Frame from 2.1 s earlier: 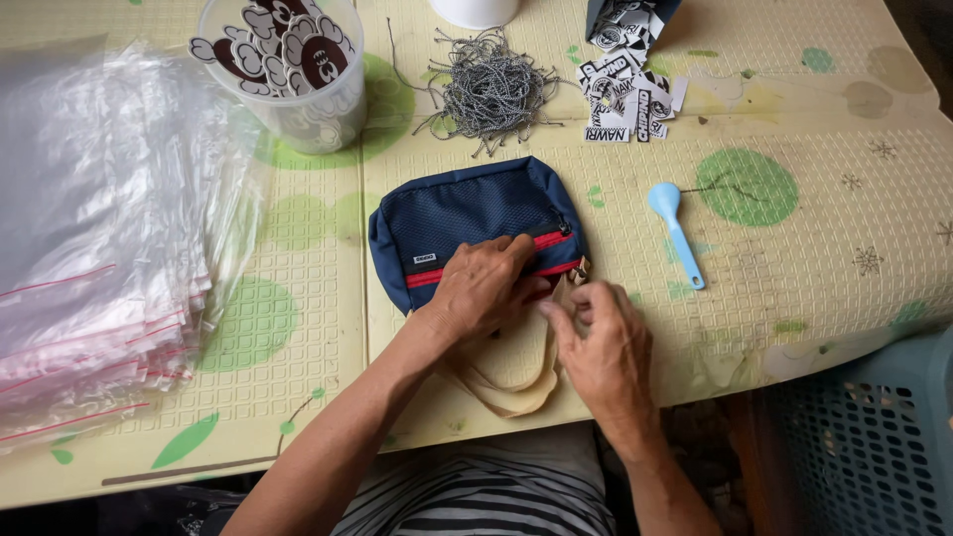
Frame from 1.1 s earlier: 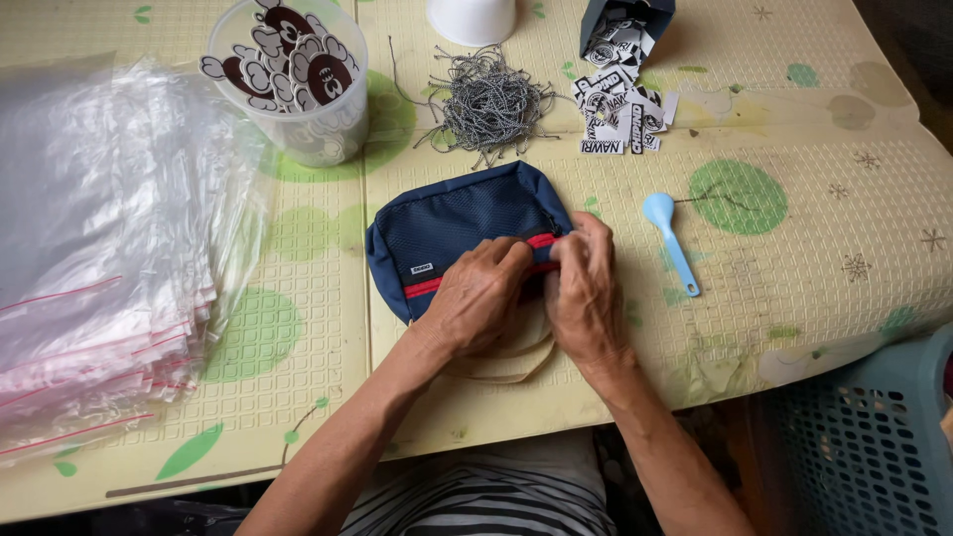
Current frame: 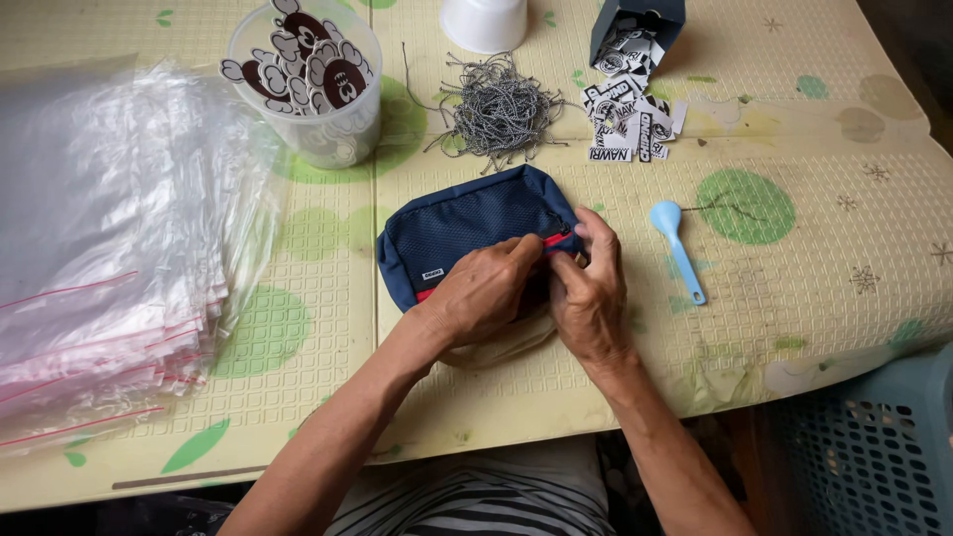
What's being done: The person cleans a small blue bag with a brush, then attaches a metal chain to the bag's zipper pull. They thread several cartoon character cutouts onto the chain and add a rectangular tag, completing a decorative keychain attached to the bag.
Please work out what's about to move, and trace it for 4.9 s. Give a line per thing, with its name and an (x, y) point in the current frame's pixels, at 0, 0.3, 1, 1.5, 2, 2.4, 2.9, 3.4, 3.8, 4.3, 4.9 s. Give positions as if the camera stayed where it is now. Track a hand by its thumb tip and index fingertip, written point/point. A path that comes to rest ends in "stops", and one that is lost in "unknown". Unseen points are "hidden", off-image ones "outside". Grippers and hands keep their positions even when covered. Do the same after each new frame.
left hand: (524, 272)/(530, 271) (537, 272)/(540, 268) (539, 268)/(536, 257) (537, 284)/(535, 275) (534, 325)/(536, 285) (527, 346)/(542, 289) (535, 316)/(531, 291) (504, 323)/(495, 317) (487, 335)/(488, 331) (489, 348)/(484, 336) (493, 332)/(480, 315)
right hand: (557, 257)/(556, 267) (558, 254)/(574, 215) (547, 274)/(603, 242) (571, 271)/(578, 277) (582, 273)/(589, 274) (586, 269)/(593, 271) (588, 258)/(592, 244) (548, 295)/(551, 290) (500, 330)/(516, 332) (513, 330)/(514, 324) (574, 278)/(589, 271)

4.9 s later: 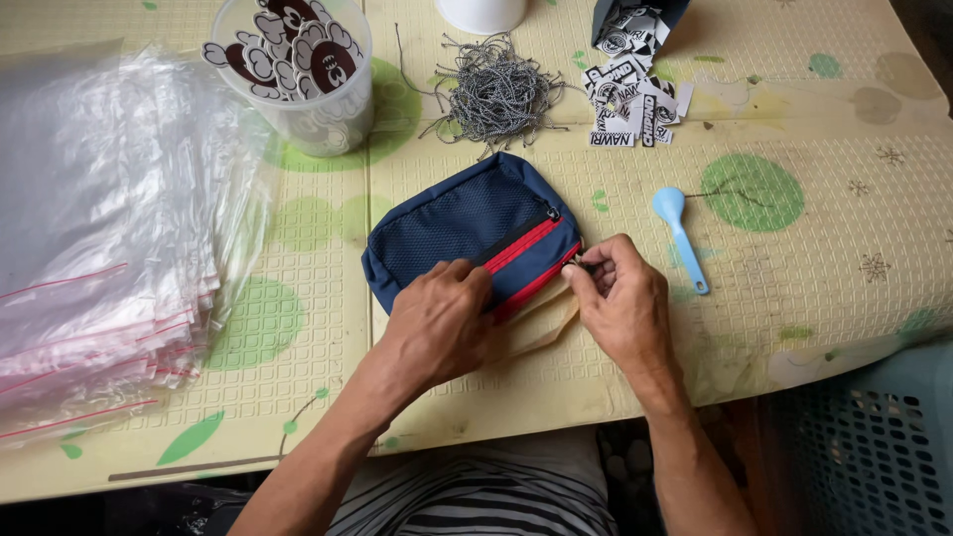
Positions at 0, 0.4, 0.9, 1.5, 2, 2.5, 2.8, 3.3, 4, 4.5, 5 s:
left hand: (490, 323)/(476, 306) (551, 299)/(548, 271) (540, 288)/(539, 270) (541, 293)/(540, 268) (537, 290)/(541, 268) (538, 283)/(540, 262) stops
right hand: (573, 268)/(588, 261) (575, 287)/(593, 271) (584, 280)/(581, 270) (576, 263)/(574, 265) (569, 259)/(575, 266) (582, 272)/(580, 264) (576, 257)/(585, 242) (570, 268)/(577, 272) (569, 268)/(569, 266) (571, 258)/(574, 263) (566, 248)/(570, 258)

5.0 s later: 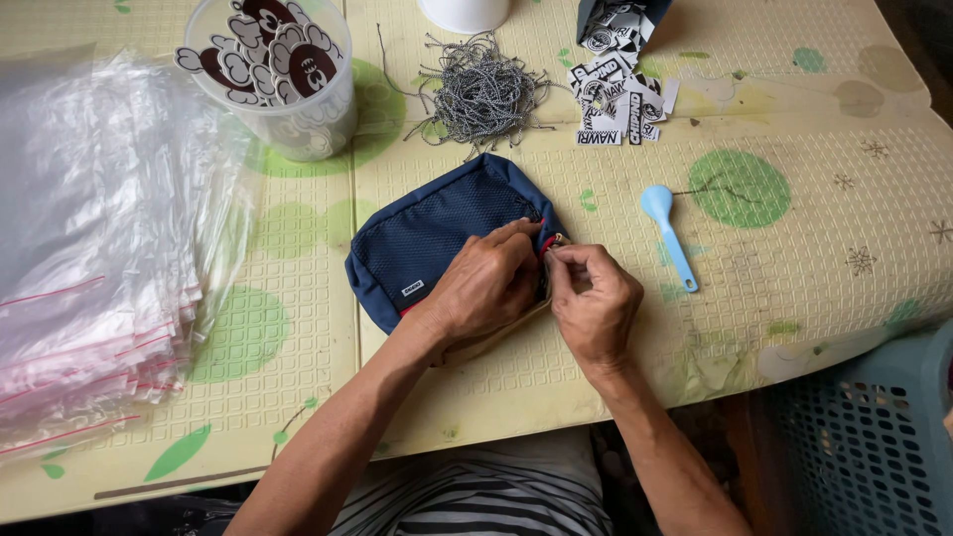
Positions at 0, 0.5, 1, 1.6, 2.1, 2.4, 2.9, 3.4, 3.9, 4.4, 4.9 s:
left hand: (527, 280)/(531, 268) (528, 276)/(529, 262) (525, 282)/(528, 273) (520, 282)/(525, 271) (512, 271)/(516, 260) (512, 270)/(514, 259) (511, 272)/(513, 259) (520, 278)/(525, 275) (519, 282)/(532, 257) (522, 276)/(522, 271) (523, 283)/(523, 274)
right hand: (553, 250)/(557, 260) (548, 262)/(547, 257) (563, 253)/(576, 247) (549, 252)/(549, 212) (544, 244)/(556, 229) (545, 242)/(559, 228) (551, 276)/(574, 257) (549, 259)/(557, 271) (534, 277)/(545, 286) (529, 286)/(541, 285) (546, 281)/(546, 281)

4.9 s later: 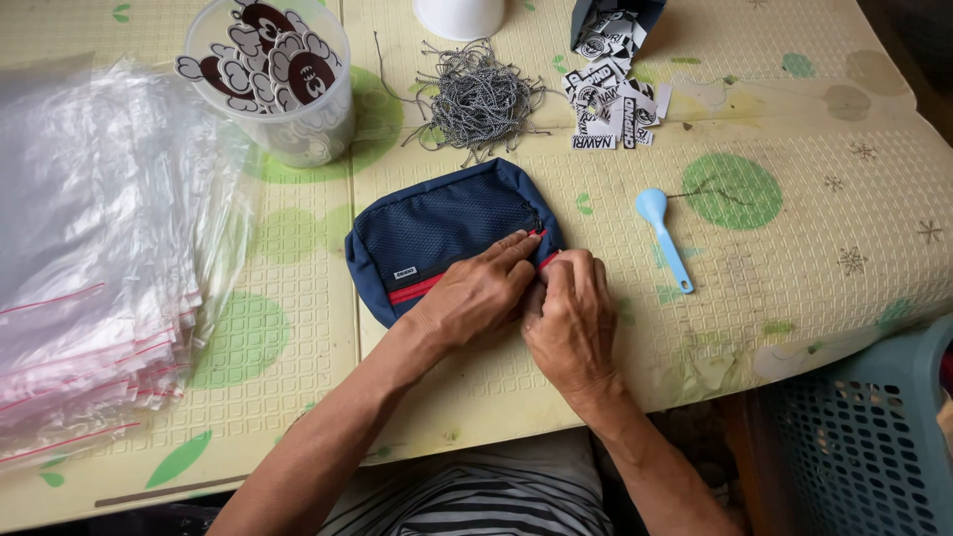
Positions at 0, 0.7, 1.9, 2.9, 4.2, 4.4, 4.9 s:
navy blue pouch with red zippers and tan strap: (453, 241) (456, 240) (444, 230) (441, 226) (438, 223) (435, 222) (427, 222)
left hand: (523, 285)/(522, 276) (533, 291)/(524, 273) (510, 292)/(505, 272) (521, 275)/(523, 266) (521, 255)/(526, 243) (509, 253)/(515, 244) (507, 256)/(512, 239)
right hand: (545, 283)/(546, 283) (525, 288)/(536, 270) (541, 266)/(546, 274) (534, 267)/(537, 269) (472, 87)/(467, 87) (433, 78)/(439, 74) (421, 102)/(417, 99)

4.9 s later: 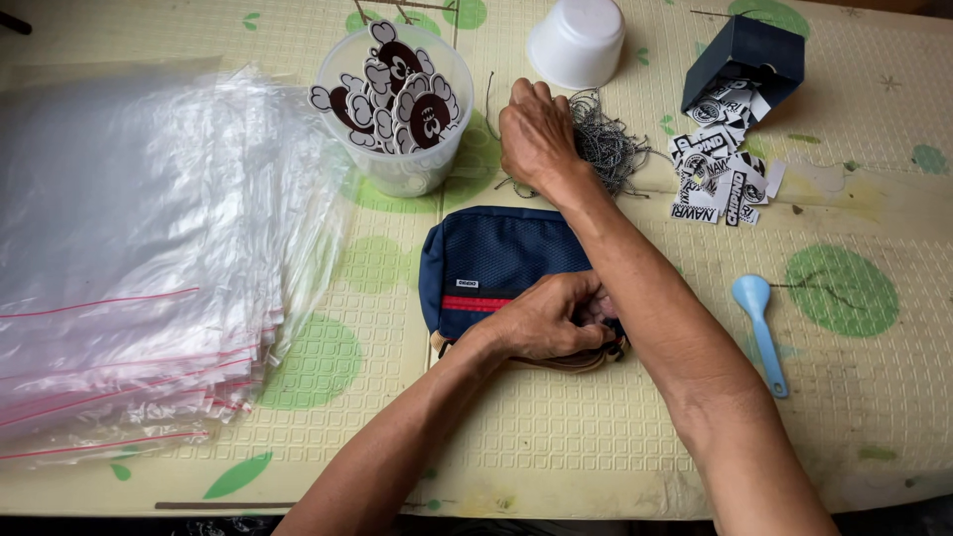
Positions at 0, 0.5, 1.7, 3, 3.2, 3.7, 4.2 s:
navy blue pouch with red zippers and tan strap: (518, 281) (529, 285) (536, 294) (536, 294) (536, 294) (539, 297) (529, 289)
thin gray tag string: (488, 119) (595, 144) (587, 284) (568, 253) (573, 255) (629, 344) (612, 363)
left hand: (598, 334)/(606, 317) (614, 328)/(616, 308) (593, 259)/(592, 251) (555, 239)/(552, 228) (559, 242)/(557, 233) (625, 363)/(596, 338) (575, 365)/(573, 353)
right hand: (519, 147)/(517, 145) (571, 126)/(577, 137) (604, 227)/(594, 236) (571, 255)/(571, 247) (579, 254)/(574, 254) (632, 326)/(626, 330) (615, 361)/(610, 367)

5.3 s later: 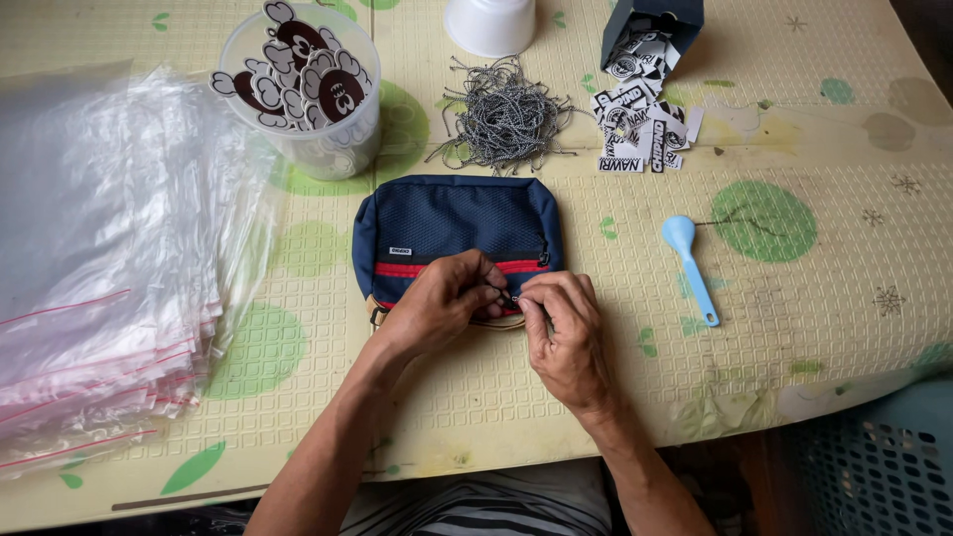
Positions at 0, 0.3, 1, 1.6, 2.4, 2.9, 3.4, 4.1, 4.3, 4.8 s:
thin gray tag string: (511, 298) (505, 299) (506, 300) (505, 303) (519, 307) (531, 305) (537, 304) (564, 308) (547, 301) (552, 302)
left hand: (500, 293)/(509, 289) (497, 295)/(506, 291) (497, 297)/(504, 295) (506, 311)/(515, 296) (503, 301)/(507, 286) (518, 300)/(519, 292) (520, 301)/(523, 282) (519, 322)/(512, 312) (518, 310)/(519, 295) (533, 291)/(533, 288)
right hand: (526, 294)/(521, 302) (516, 296)/(515, 303) (515, 298)/(515, 307) (512, 299)/(514, 312) (535, 303)/(534, 304) (541, 307)/(532, 310) (547, 301)/(544, 307) (553, 300)/(553, 308) (536, 296)/(537, 302) (542, 294)/(540, 300)

